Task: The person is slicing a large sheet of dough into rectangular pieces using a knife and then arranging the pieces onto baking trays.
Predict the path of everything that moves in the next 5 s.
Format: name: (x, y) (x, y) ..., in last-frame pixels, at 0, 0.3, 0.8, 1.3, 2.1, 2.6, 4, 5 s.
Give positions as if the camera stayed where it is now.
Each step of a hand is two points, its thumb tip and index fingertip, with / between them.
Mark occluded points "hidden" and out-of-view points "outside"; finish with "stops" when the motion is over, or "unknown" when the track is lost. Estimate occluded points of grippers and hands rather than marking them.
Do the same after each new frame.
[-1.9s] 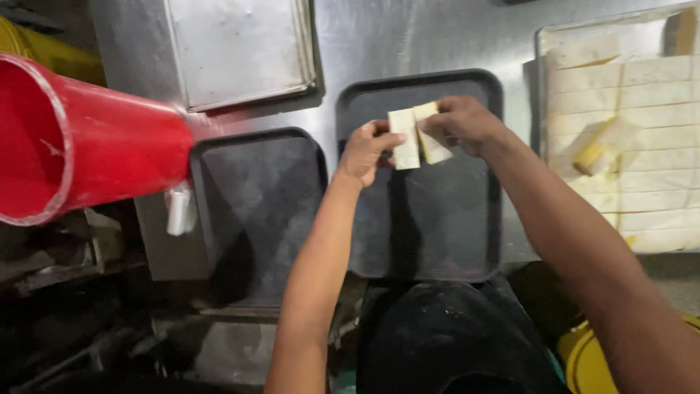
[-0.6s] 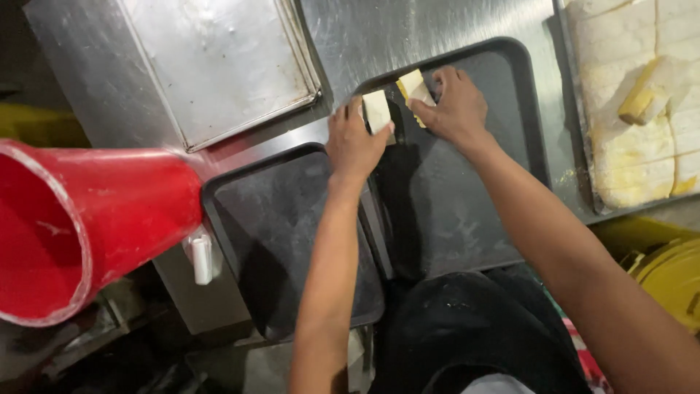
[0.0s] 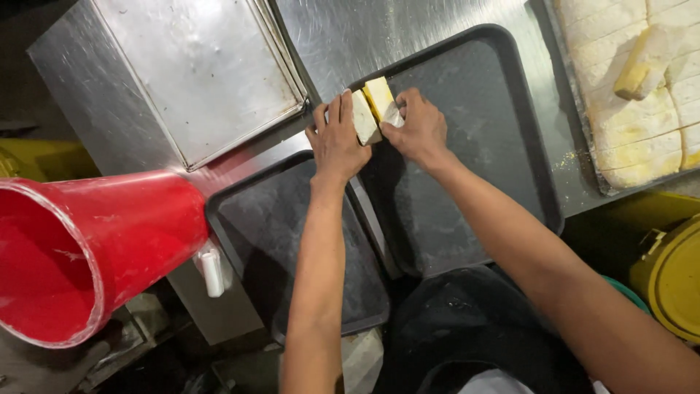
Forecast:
pale rectangular dough slice: (363, 116) (364, 114) (343, 99) (348, 108) stops
pale rectangular dough slice: (384, 103) (379, 102) (372, 99) (362, 97) stops
yellow-stained dough slice: (644, 62) (644, 62) (644, 62) (645, 44) (647, 16) (409, 74) (391, 83) (391, 83)
pale rectangular dough slice: outside outside outside outside outside outside (412, 48) (407, 77)
left hand: (365, 147)/(346, 90) (367, 142)/(350, 88) (414, 127)/(392, 78) (621, 65)/(686, 0) (627, 56)/outside (414, 100)/(414, 33) (466, 70)/(447, 29) (583, 6)/outside
right hand: (384, 123)/(401, 100) (383, 122)/(397, 99) (494, 130)/(509, 104) outside outside (521, 0)/outside outside outside

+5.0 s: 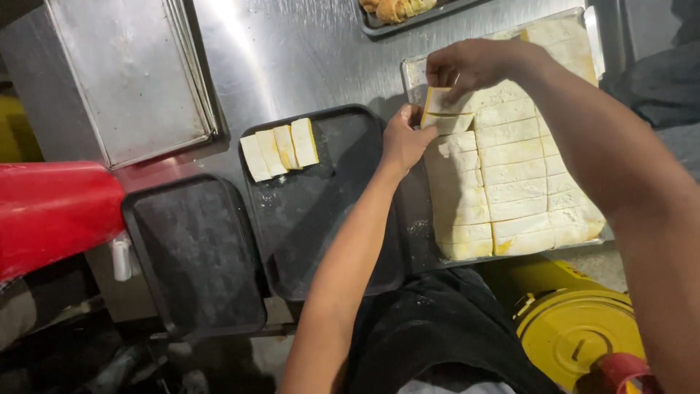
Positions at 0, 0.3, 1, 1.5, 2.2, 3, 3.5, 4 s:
pale rectangular dough slice: (447, 124) (436, 119) (315, 156) (302, 144) (298, 152) (311, 147) stops
pale rectangular dough slice: (448, 102) (446, 93) (358, 133) (330, 142) (318, 147) (328, 143) stops
left hand: (433, 129)/(427, 115) (424, 115)/(421, 105) (306, 148)/(308, 136) (304, 162)/(292, 124) (302, 190)/(288, 142) (403, 235)/(398, 206) (426, 221)/(437, 188) (427, 214)/(434, 177)
right hand: (449, 108)/(438, 83) (443, 93)/(435, 74) (355, 124)/(358, 107) (334, 142)/(348, 122) (332, 160)/(342, 132) (437, 153)/(432, 132) (444, 159)/(439, 136) (451, 149)/(446, 126)

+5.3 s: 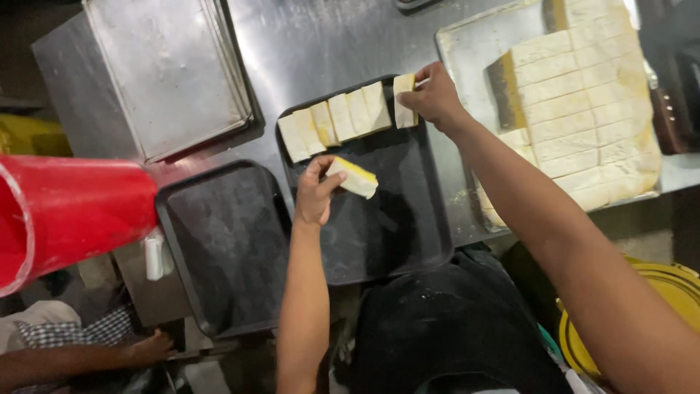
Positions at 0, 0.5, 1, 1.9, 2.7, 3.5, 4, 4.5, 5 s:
pale rectangular dough slice: (405, 101) (397, 102) (403, 103) (394, 88) stops
pale rectangular dough slice: (353, 177) (315, 189) (314, 188) (301, 182) (293, 175) stops
pale rectangular dough slice: (497, 159) (497, 159) (497, 159) (497, 159) (497, 159) (505, 162) (452, 141) (344, 171) (303, 172)
pale rectangular dough slice: (512, 139) (512, 139) (512, 139) (512, 139) (512, 139) (490, 152) (476, 130) (357, 170) (319, 166)
left hand: (342, 173)/(338, 159) (311, 185)/(297, 172) (320, 213)/(286, 173) (307, 207)/(292, 167) (459, 198)/(447, 175) (484, 192)/(470, 186) (457, 156)/(426, 128) (355, 179)/(333, 164) (309, 203)/(302, 170)
right hand: (400, 94)/(417, 78) (394, 95)/(407, 81) (407, 130)/(419, 105) (420, 146)/(433, 122) (493, 161)/(477, 143) (499, 164)/(474, 153) (458, 136)/(459, 110) (358, 168)/(359, 148) (337, 182)/(349, 152)

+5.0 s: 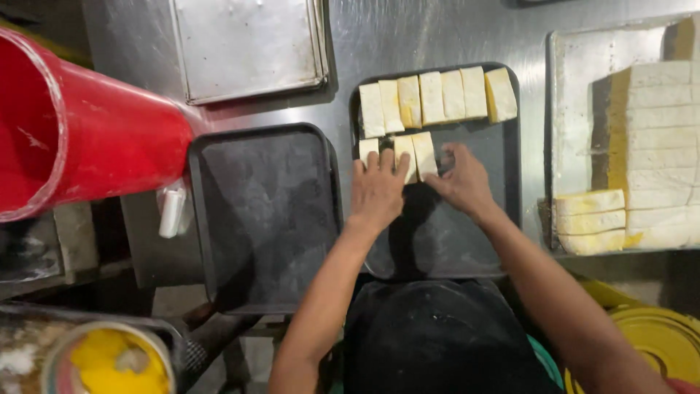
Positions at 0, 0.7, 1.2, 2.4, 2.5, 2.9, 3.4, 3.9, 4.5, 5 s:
pale rectangular dough slice: (405, 156) (373, 158) (411, 145) stops
pale rectangular dough slice: (424, 155) (430, 157) (422, 159) (431, 138) stops
yellow-edged dough slice: (593, 243) (593, 243) (593, 243) (593, 243) (593, 243) (593, 243) (613, 250) (609, 245) (464, 173) (453, 154)
pale rectangular dough slice: (592, 222) (592, 222) (592, 222) (592, 222) (592, 222) (616, 231) (617, 229) (617, 226) (496, 170) (480, 160)
pale rectangular dough slice: (591, 202) (591, 202) (591, 202) hidden hidden (600, 221) (606, 217) (613, 209) (527, 165) (505, 158)
left hand: (397, 191)/(404, 155) (386, 182)/(393, 149) (381, 198)/(369, 154) (577, 262)/(566, 231) (587, 257)/(568, 230) (600, 251)/(576, 241) (608, 251)/(583, 228) (609, 238)/(585, 216) (471, 167)/(460, 135) (449, 191)/(457, 149)
right hand: (426, 176)/(446, 148) (429, 176)/(446, 150) (419, 190)/(437, 161) (618, 240)/(597, 212) (620, 234)/(600, 210) (623, 232)/(592, 209) (633, 230)/(606, 213) (635, 224)/(615, 203) (517, 164)/(517, 145) (490, 175)/(520, 133)

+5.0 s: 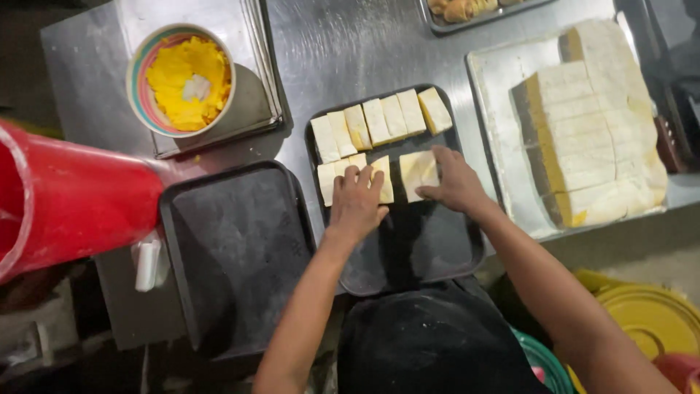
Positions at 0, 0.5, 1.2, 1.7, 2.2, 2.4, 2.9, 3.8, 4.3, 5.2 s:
yellow-edged dough slice: (382, 178) (379, 163) (373, 161) (382, 158) stops
pale rectangular dough slice: (411, 177) (397, 161) (390, 157) (399, 151) stops
pale rectangular dough slice: (429, 172) (415, 166) (415, 160) (429, 166) (420, 158) (419, 145) stops
rounded corner dough slice: (596, 31) (596, 31) (596, 31) (596, 31) (596, 31) (596, 31) (596, 31) (605, 20) (608, 19) (623, 13)
left hand: (384, 211)/(380, 175) (396, 190)/(396, 174) (397, 179)/(394, 169) (401, 181)/(396, 172) (409, 187)/(412, 167) (431, 195)/(422, 169) (456, 198)/(437, 183) (489, 176)/(483, 179) (492, 176)/(487, 179) (502, 170)/(487, 175)
right hand: (420, 189)/(434, 149) (419, 189)/(426, 150) (433, 184)/(436, 152) (432, 180)/(439, 159) (434, 177)/(445, 156) (541, 114)/(550, 90) (603, 26)/outside (601, 46)/(595, 30) (606, 41)/(599, 19) (621, 38)/(612, 7)

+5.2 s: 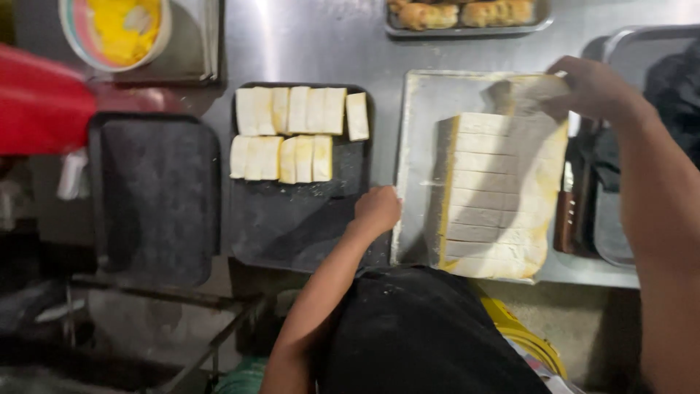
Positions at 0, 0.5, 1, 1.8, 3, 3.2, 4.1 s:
rounded corner dough slice: (536, 88) (527, 83) (533, 79) (496, 33) (339, 156) stops
pale rectangular dough slice: (538, 109) (538, 109) (538, 109) (531, 91) (367, 161) (365, 167) (362, 155)
left hand: (400, 201)/(390, 201) (400, 206)/(391, 205) (409, 178)/(398, 173) (481, 57)/(479, 31) (336, 169)/(339, 156) (338, 171)/(339, 158) (331, 191)/(324, 169)
right hand: (546, 110)/(550, 77) (539, 98)/(549, 78) (548, 94)/(548, 82) (546, 99)/(539, 68) (373, 173)/(389, 161) (370, 186)/(380, 163) (361, 190)/(373, 155)

